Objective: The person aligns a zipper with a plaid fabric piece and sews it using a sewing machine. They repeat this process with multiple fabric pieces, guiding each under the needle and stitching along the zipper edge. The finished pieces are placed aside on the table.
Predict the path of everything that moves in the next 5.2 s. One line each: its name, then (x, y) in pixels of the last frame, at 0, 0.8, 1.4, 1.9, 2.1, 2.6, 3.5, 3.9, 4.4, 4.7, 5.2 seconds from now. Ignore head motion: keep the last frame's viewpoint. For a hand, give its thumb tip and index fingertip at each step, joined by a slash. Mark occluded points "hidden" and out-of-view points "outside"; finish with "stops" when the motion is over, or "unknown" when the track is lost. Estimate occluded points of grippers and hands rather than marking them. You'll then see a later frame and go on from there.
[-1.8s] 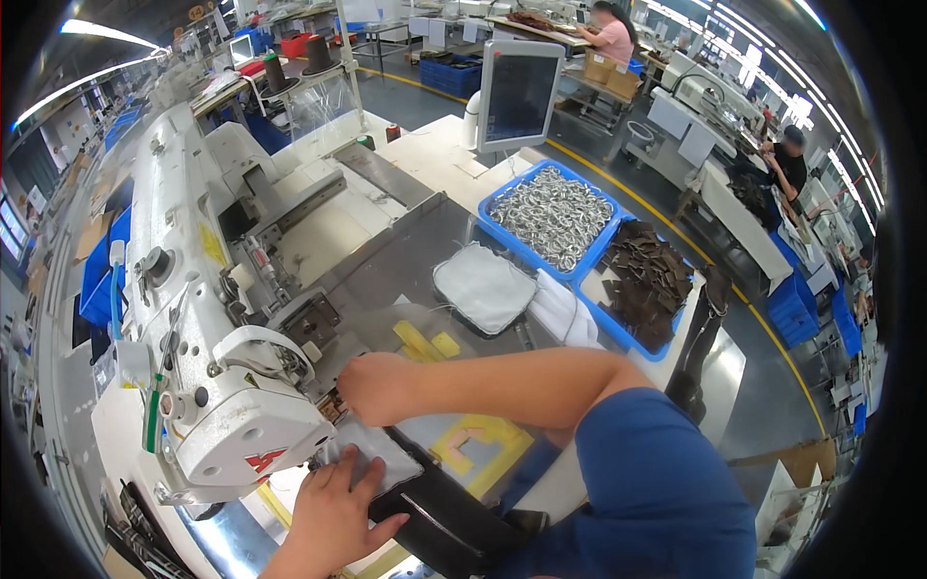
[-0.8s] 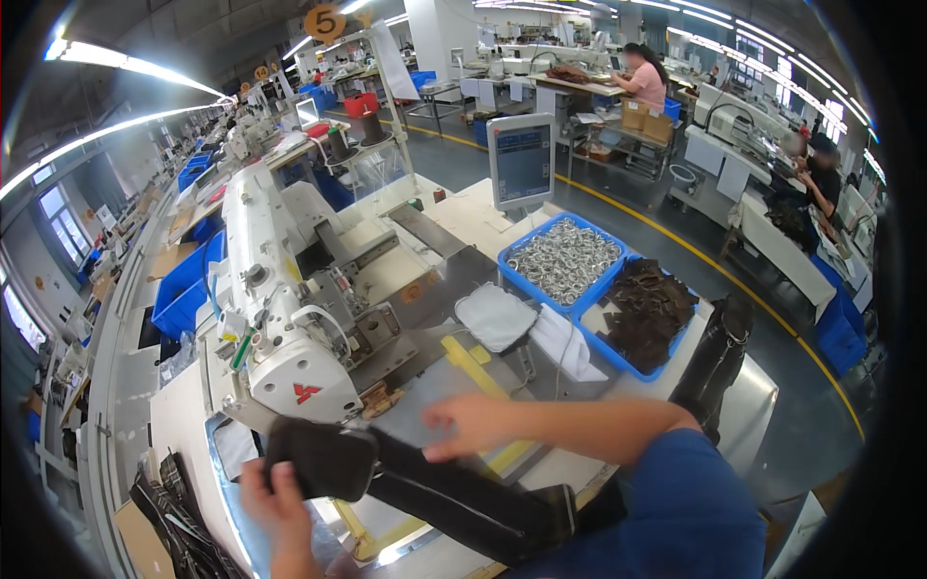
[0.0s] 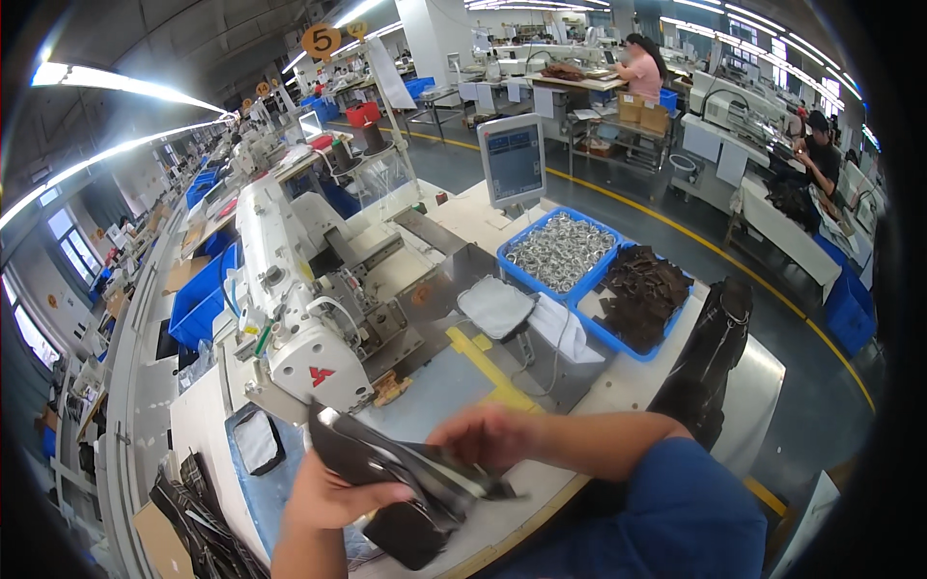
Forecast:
dark zipper panel with plaid lining: (406, 478) (360, 442) (405, 461) (409, 453) (422, 449) (432, 457) (429, 455) (424, 451) (409, 459) (412, 468) (416, 479)
left hand: (409, 495)/(394, 447) (306, 401)/(290, 370) (387, 427)/(378, 408) (417, 452)/(405, 432) (428, 474)/(426, 450) (435, 488)/(436, 465) (423, 496)/(432, 484) (422, 490)/(427, 484) (399, 477)/(401, 481) (408, 491)/(414, 491) (408, 489)/(403, 481)
right hand: (491, 430)/(419, 464) (456, 525)/(449, 520) (394, 420)/(382, 408) (422, 445)/(390, 415) (428, 460)/(399, 435) (433, 469)/(407, 452) (419, 466)/(394, 450) (414, 462)/(396, 443) (435, 452)/(396, 424) (426, 441)/(416, 434) (433, 468)/(404, 459)

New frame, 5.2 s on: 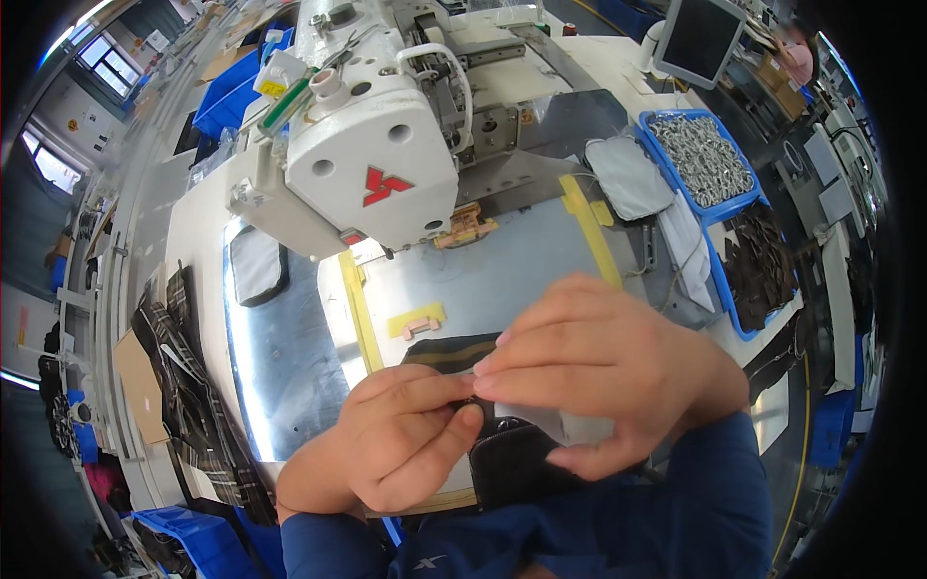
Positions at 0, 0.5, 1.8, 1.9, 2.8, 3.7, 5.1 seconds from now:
dark zipper panel with plaid lining: (501, 420) (490, 417) (496, 411) (500, 412) (495, 416) (508, 369) (511, 360)
left hand: (474, 420)/(479, 416) (442, 440)/(446, 408) (481, 428)/(486, 337) (499, 399)/(496, 349) (498, 363)/(506, 337) (493, 330)/(458, 260) (507, 363)/(478, 277)
right hand: (534, 409)/(501, 389) (535, 426)/(523, 410) (512, 372)/(509, 354) (512, 374)/(509, 356) (521, 366)/(517, 348) (498, 260)/(518, 258) (499, 334)/(490, 276)

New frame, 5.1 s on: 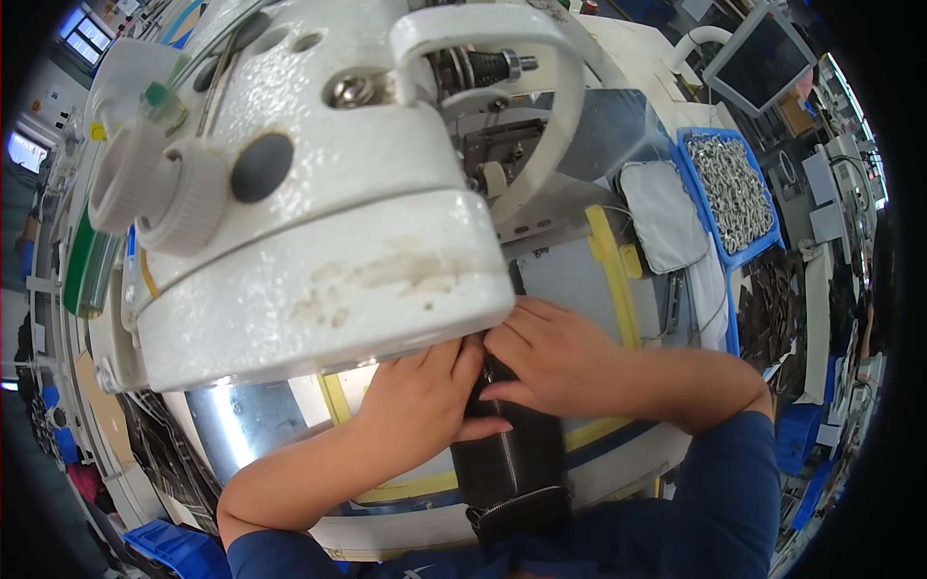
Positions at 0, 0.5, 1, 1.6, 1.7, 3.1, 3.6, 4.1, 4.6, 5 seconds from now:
dark zipper panel with plaid lining: (508, 434) (506, 437) (504, 407) (508, 407) (506, 406) (503, 420) (505, 425) (477, 438) stops
small brown leather tab: hidden hidden hidden (740, 256) (711, 260) hidden hidden hidden hidden hidden
left hand: (501, 428)/(472, 331) (498, 429)/(470, 330) (481, 420)/(457, 321) (497, 416)/(477, 328) (498, 417)/(479, 341) (490, 401)/(469, 333) (485, 398)/(463, 329) (476, 400)/(437, 333) (477, 404)/(434, 346) (477, 407)/(436, 349)
right hand: (495, 399)/(488, 332) (493, 400)/(485, 330) (703, 271)/(706, 259) (733, 268)/(743, 264) (701, 258)/(707, 246) (496, 333)/(484, 317) (520, 340)/(494, 322) (486, 335)/(472, 323) stops

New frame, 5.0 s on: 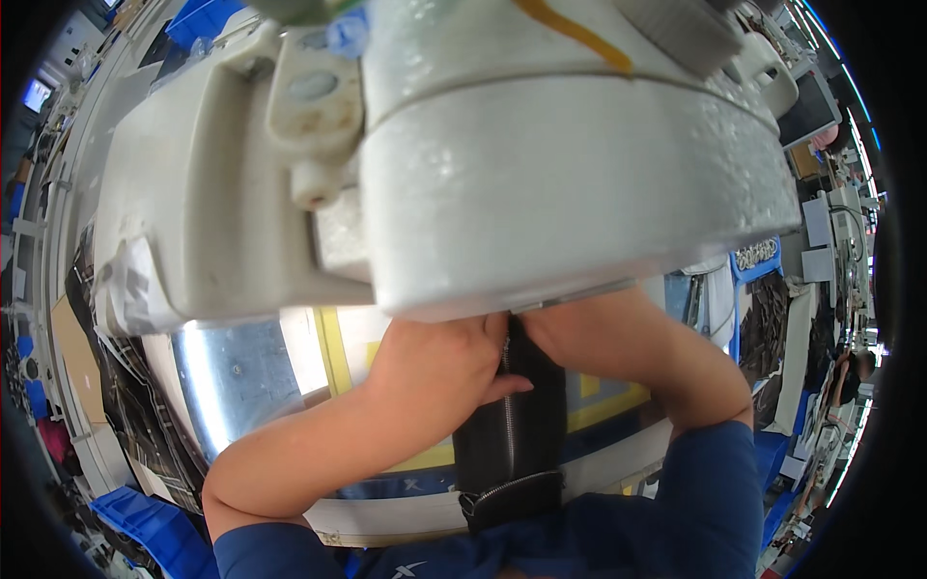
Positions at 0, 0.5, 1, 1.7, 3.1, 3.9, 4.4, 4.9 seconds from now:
dark zipper panel with plaid lining: (510, 413) (507, 414) (524, 394) (533, 384) (535, 400) (536, 403) (538, 406) (536, 399)
small metal ring: hidden hidden hidden (741, 227) (528, 298) hidden hidden hidden
left hand: (511, 385)/(478, 320) (501, 387)/(474, 307) (506, 389)/(495, 298) (513, 390)/(517, 328) (528, 386)/(526, 305) (532, 388)/(523, 298) (524, 387)/(516, 298) (518, 383)/(510, 298)
right hand: (532, 313)/(521, 296) (517, 325)/(509, 304) (553, 317)/(540, 293) (741, 235)/(743, 227) (551, 302)/(535, 289) (555, 294)/(543, 276) (554, 304)/(538, 272) (554, 310)/(539, 274)

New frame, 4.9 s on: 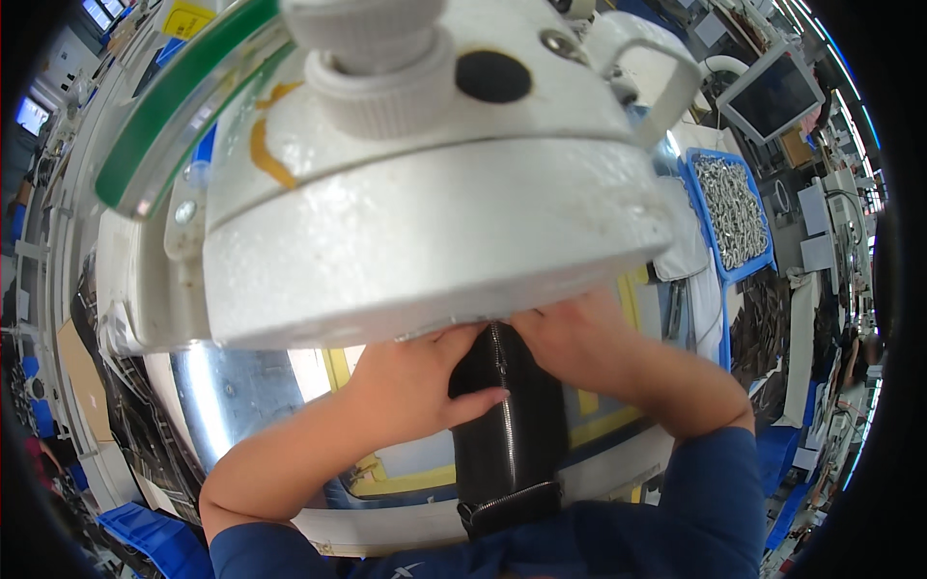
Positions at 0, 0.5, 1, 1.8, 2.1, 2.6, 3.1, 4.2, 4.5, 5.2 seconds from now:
dark zipper panel with plaid lining: (508, 413) (504, 417) (476, 418) (479, 424) (480, 430) (484, 434) (486, 434) (484, 440) (476, 411) (477, 405)
left hand: (492, 397)/(481, 315) (494, 386)/(480, 305) (470, 382)/(447, 309) (478, 385)/(449, 308) (481, 396)/(444, 306) (489, 412)/(443, 319) (492, 416)/(439, 305) (451, 401)/(430, 297) (461, 411)/(425, 291) (460, 408)/(419, 287)
right hand: (524, 325)/(508, 291) (518, 319)/(498, 287) (489, 325)/(482, 306) (472, 365)/(476, 301) (470, 381)/(476, 305) (467, 375)/(474, 301) (469, 372)/(473, 295) (461, 401)/(474, 378) (528, 366)/(530, 361) (698, 264)/(702, 242)

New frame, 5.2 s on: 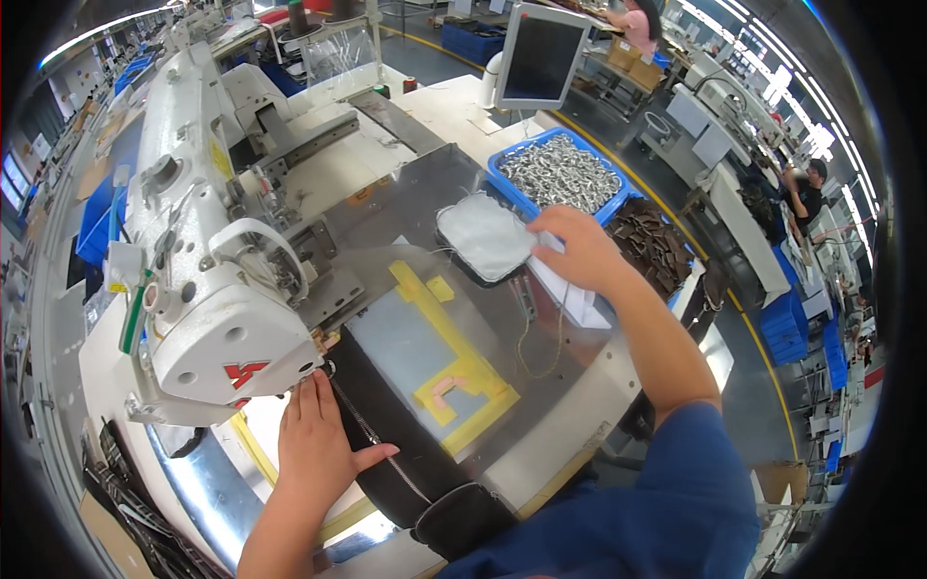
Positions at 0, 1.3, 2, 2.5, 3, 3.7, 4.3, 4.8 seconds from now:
dark zipper panel with plaid lining: (387, 441) (373, 485) stops
gray-lined zipper pouch piece: (488, 236) (341, 437) (348, 440) (348, 444) (356, 432) (348, 407) (349, 406) (349, 400)
left hand: (391, 453)/(315, 375) (343, 441)/(336, 415) (353, 440)/(345, 427) (354, 433)/(352, 425) (328, 410)/(322, 417) (303, 383)/(298, 368) stops
right hand: (538, 246)/(533, 226) (384, 415)/(367, 408) (379, 420)/(368, 414) (369, 424)/(366, 415) (354, 393)/(353, 386) (340, 352)/(357, 346) (344, 349)/(351, 344) (340, 344)/(356, 336)

